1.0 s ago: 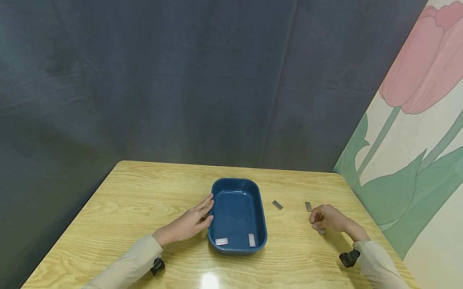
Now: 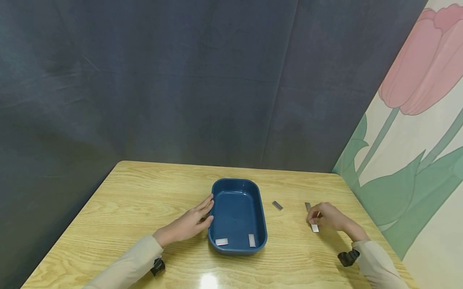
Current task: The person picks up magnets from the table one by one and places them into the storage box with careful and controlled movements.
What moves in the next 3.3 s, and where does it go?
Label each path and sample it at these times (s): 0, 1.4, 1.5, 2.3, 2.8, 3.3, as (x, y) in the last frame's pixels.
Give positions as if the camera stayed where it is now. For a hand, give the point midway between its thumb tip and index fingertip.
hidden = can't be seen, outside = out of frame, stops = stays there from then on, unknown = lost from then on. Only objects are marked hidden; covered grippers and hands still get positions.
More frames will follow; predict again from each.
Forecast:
small rectangular silver magnet: (315, 227) (304, 222) (303, 221) (297, 217) (292, 214) (288, 214)
right hand: (313, 222) (305, 216) (304, 216) (299, 211) (295, 210) (291, 209)

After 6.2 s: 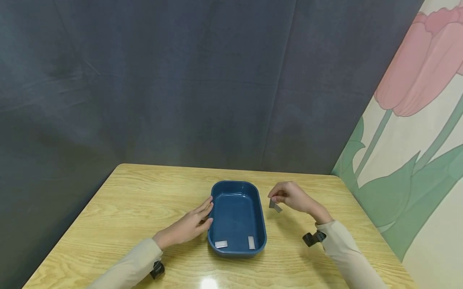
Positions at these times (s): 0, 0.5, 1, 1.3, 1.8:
small rectangular silver magnet: (272, 203) (267, 200) (261, 200) (258, 200) (254, 200)
right hand: (275, 199) (270, 196) (265, 195) (262, 195) (257, 195)

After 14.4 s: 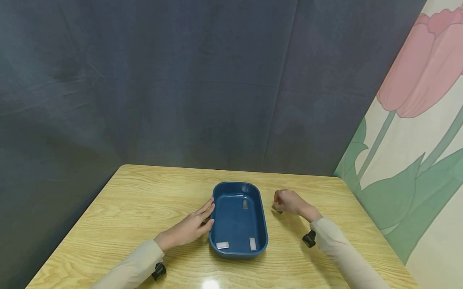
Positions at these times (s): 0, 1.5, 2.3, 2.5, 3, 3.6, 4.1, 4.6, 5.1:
right hand: (279, 205) (285, 213) (284, 214) (284, 213) (284, 211) (284, 210) (283, 206) stops

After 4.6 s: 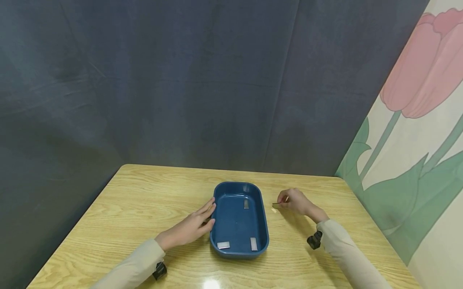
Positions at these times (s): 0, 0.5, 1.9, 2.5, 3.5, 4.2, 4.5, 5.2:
small rectangular silver magnet: (277, 203) (277, 202) (276, 195) (273, 191) (266, 190) (262, 190) (261, 191) (257, 191)
right hand: (284, 204) (284, 203) (282, 193) (277, 188) (271, 186) (267, 186) (265, 186) (261, 187)

